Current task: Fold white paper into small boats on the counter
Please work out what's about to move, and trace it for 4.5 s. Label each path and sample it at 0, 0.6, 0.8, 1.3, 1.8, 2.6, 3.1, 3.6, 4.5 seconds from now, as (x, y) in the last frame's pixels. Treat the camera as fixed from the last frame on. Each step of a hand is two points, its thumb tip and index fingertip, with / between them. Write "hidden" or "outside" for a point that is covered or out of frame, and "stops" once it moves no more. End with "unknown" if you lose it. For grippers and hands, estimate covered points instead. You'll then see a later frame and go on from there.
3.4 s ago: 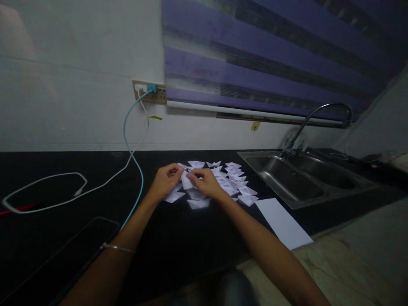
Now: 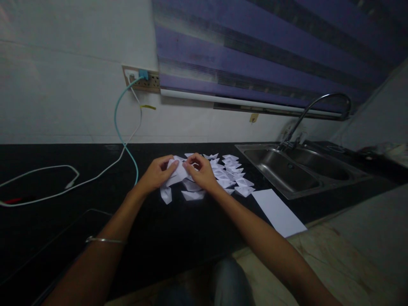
white paper being folded: (178, 170) (179, 160) (182, 158) (177, 161) (178, 162) (179, 161) (179, 161) (180, 167) (179, 168)
left hand: (180, 163)/(175, 169) (170, 153)/(167, 162) (178, 160)/(172, 168) (183, 167)/(176, 179) (184, 167)/(176, 179) (183, 167)/(177, 177) (181, 164)/(180, 162) (176, 170)/(171, 163) (173, 169)/(177, 164)
right hand: (184, 164)/(187, 165) (180, 168)/(178, 173) (188, 158)/(187, 162) (186, 164)/(180, 152) (188, 163)/(181, 156) (187, 162)/(189, 160) (188, 163)/(189, 160) (189, 163)/(189, 161) (188, 167)/(186, 162)

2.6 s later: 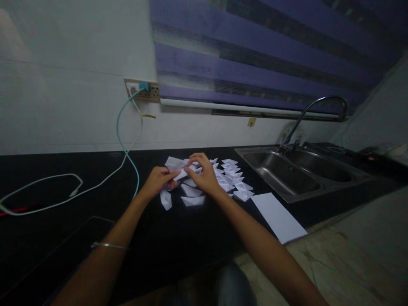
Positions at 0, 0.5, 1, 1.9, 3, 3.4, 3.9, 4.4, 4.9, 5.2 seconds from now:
left hand: (182, 173)/(176, 183) (180, 170)/(179, 168) (175, 176)/(171, 169) (172, 175)/(176, 171) (179, 174)/(182, 169) (174, 172)/(177, 170) (179, 163)/(169, 155) (180, 167)/(177, 169) (182, 173)/(180, 172) (178, 166)/(176, 173)

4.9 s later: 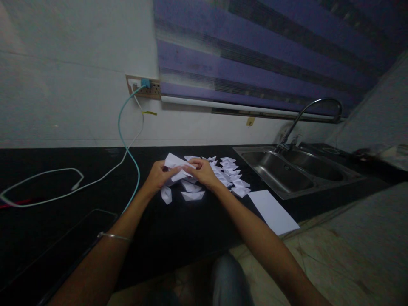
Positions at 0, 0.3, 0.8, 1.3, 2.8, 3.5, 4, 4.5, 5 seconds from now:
white paper being folded: (179, 167) (179, 166) (179, 165) (178, 159) (181, 157) (180, 157) (182, 156) (175, 158) (175, 160)
left hand: (183, 169)/(181, 168) (179, 162)/(177, 169) (174, 158)/(174, 164) (172, 154)/(170, 160) (177, 159)/(168, 159) (175, 159)/(163, 156) (177, 160)/(166, 152) unknown
right hand: (183, 167)/(186, 168) (183, 168)/(184, 167) (183, 169)/(184, 167) (190, 159)/(189, 164) (191, 159)/(190, 161) (189, 159)/(191, 161) (190, 159)/(199, 157) (184, 162)/(191, 162) (183, 164)/(190, 163)

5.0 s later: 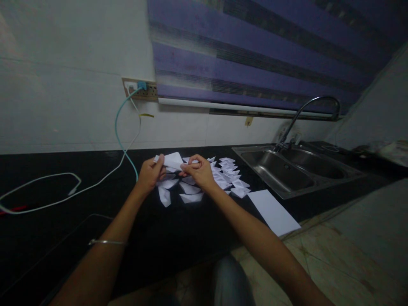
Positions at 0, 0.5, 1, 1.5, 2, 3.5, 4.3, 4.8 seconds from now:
left hand: (167, 155)/(162, 172) (159, 150)/(159, 167) (178, 159)/(173, 167) (174, 166)/(171, 166) (179, 171)/(175, 167) (180, 164)/(176, 169) (181, 158)/(179, 168) (161, 149)/(167, 166)
right hand: (180, 166)/(188, 165) (180, 169)/(184, 164) (180, 169)/(181, 167) (181, 171)/(179, 169) (181, 175)/(179, 170) (182, 165)/(182, 167) (180, 172)/(185, 181) (175, 176)/(180, 185)

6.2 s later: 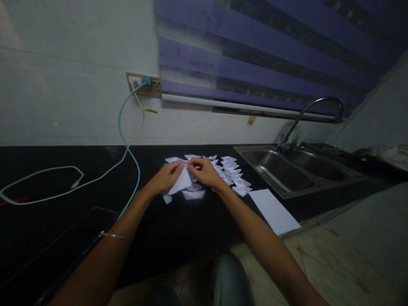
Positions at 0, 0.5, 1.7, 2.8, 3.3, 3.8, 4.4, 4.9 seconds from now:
white paper being folded: (182, 180) (180, 176) (183, 179) (181, 170) (184, 165) (184, 163) (180, 167) (187, 171)
left hand: (186, 167)/(183, 174) (181, 162)/(180, 171) (181, 166)/(180, 174) (183, 171)/(182, 175) (184, 167)/(182, 168) (178, 158)/(185, 165) (188, 171)/(185, 175) (190, 178)/(187, 183)
right hand: (187, 167)/(186, 171) (185, 163)/(185, 166) (190, 164)/(196, 171) (181, 168)/(190, 160) (187, 167)/(187, 160) (192, 163)/(185, 159) (185, 163)/(184, 165) (187, 162)/(188, 165)

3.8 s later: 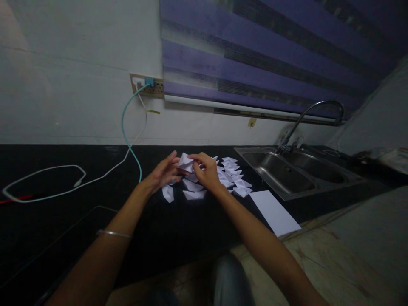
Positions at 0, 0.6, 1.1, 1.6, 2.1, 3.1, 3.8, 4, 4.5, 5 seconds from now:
white paper being folded: (186, 163) (182, 167) (189, 171) (188, 171) (189, 166) (185, 157) (184, 158) (185, 157) (185, 163) (185, 166)
left hand: (180, 158)/(187, 165) (189, 171)/(187, 175) (192, 178)/(189, 183) (195, 180)/(186, 189) (189, 164)/(187, 180) (181, 160)/(180, 158) (179, 159)/(177, 158) (182, 163)/(180, 155) (180, 164)/(179, 162) (185, 162)/(181, 162)

